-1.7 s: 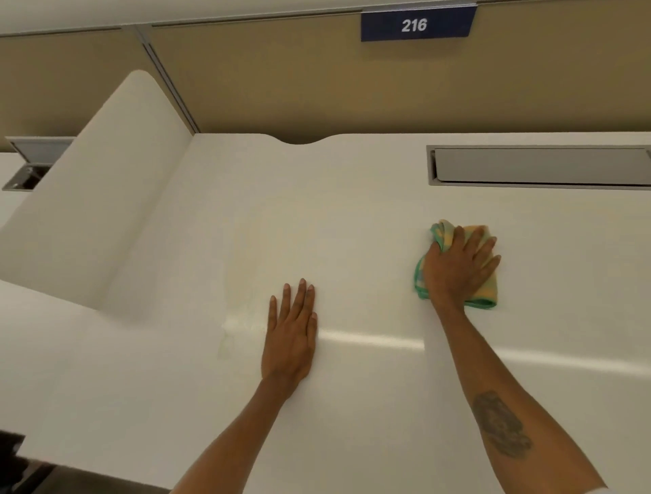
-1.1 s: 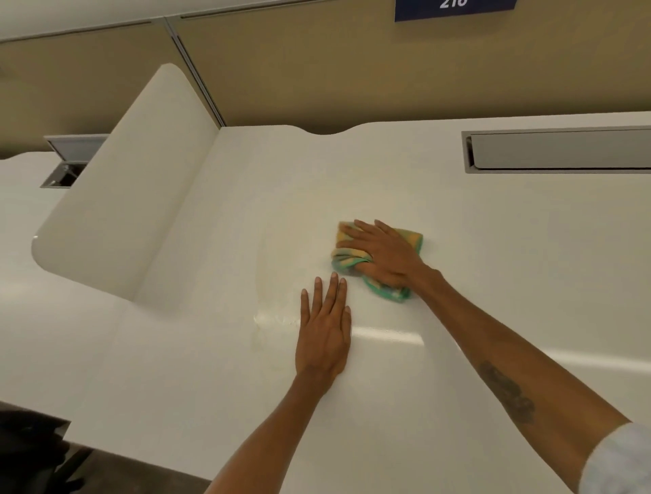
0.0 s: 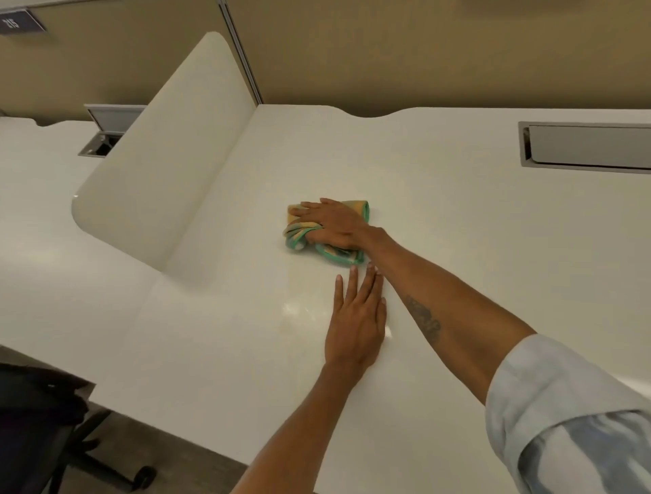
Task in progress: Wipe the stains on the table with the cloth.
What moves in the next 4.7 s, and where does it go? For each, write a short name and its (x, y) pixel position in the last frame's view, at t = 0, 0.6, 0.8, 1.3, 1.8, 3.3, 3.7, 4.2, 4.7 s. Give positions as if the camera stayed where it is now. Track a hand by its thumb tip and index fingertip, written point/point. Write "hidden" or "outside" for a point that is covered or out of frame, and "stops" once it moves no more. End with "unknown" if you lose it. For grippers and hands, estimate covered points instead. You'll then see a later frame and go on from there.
yellow and green striped cloth: (328, 230) (415, 311) (444, 299) (332, 276) (343, 352) (406, 387) (334, 431) outside outside
left hand: (380, 297)/(376, 267) (332, 361)/(336, 337) (283, 335)/(268, 306) (277, 336)/(262, 306) (278, 343)/(263, 314) (279, 355)/(273, 326) (269, 352)/(271, 326) (315, 388)/(300, 353) (466, 437)/(441, 387)
right hand: (307, 232)/(294, 219) (389, 315)/(366, 302) (418, 292)/(396, 267) (307, 279)/(295, 250) (318, 363)/(294, 340) (362, 371)/(374, 327) (297, 459)/(281, 410) outside outside

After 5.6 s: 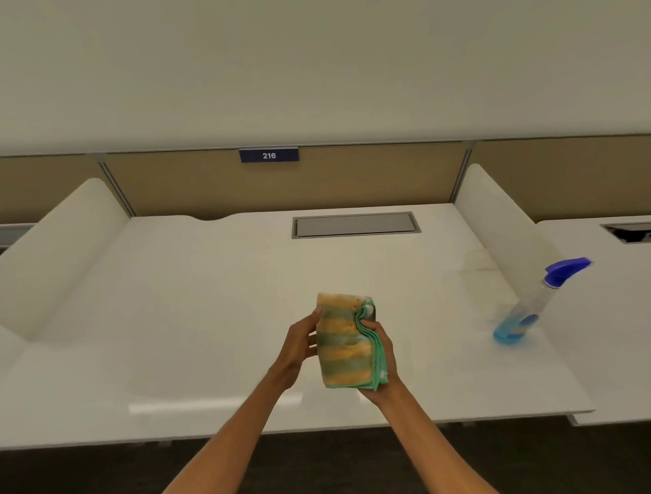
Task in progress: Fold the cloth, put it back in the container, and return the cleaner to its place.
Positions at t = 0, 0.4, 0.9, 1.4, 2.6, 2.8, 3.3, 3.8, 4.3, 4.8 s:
yellow and green striped cloth: (350, 342) (333, 330) (316, 306) (337, 272) (472, 239) (491, 240) (494, 259) (490, 264) (487, 260) (492, 270)
left hand: (320, 304)/(337, 315) (320, 302)/(322, 303) (295, 249)/(311, 265) (307, 262)/(315, 268) (453, 237)/(448, 235) (473, 239)/(469, 238) (483, 251)/(482, 258) (482, 258)/(474, 260) (460, 267)/(458, 266) (440, 324)/(432, 301)
right hand: (359, 319)/(338, 322) (372, 300)/(353, 296) (325, 265)/(323, 271) (358, 253)/(357, 258) (500, 225)/(505, 228) (517, 228)/(523, 228) (516, 254)/(521, 250) (503, 258)/(515, 259) (491, 260)/(505, 257) (470, 289)/(477, 278)

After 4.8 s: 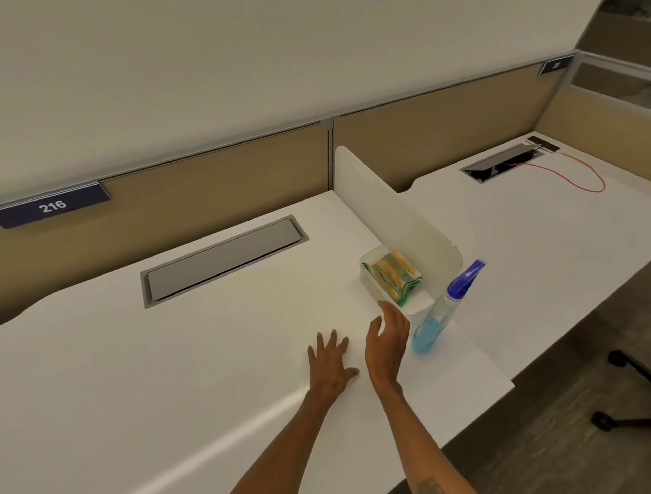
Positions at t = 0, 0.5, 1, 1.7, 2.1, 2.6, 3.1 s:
spray bottle of blue cleaner: (442, 310) (442, 310) (444, 309) (440, 253) (428, 267) (429, 276) (427, 281)
left hand: (359, 365)/(343, 334) (368, 402)/(357, 355) (366, 403)/(357, 356) (366, 403)/(357, 356) (364, 403)/(356, 356) (364, 403)/(356, 356) (345, 410)/(346, 366)
right hand: (378, 318)/(381, 301) (420, 323)/(458, 316) (440, 296)/(469, 285) (440, 231)/(487, 212) (421, 248)/(458, 231) (419, 261)/(455, 247) (425, 270)/(469, 260)

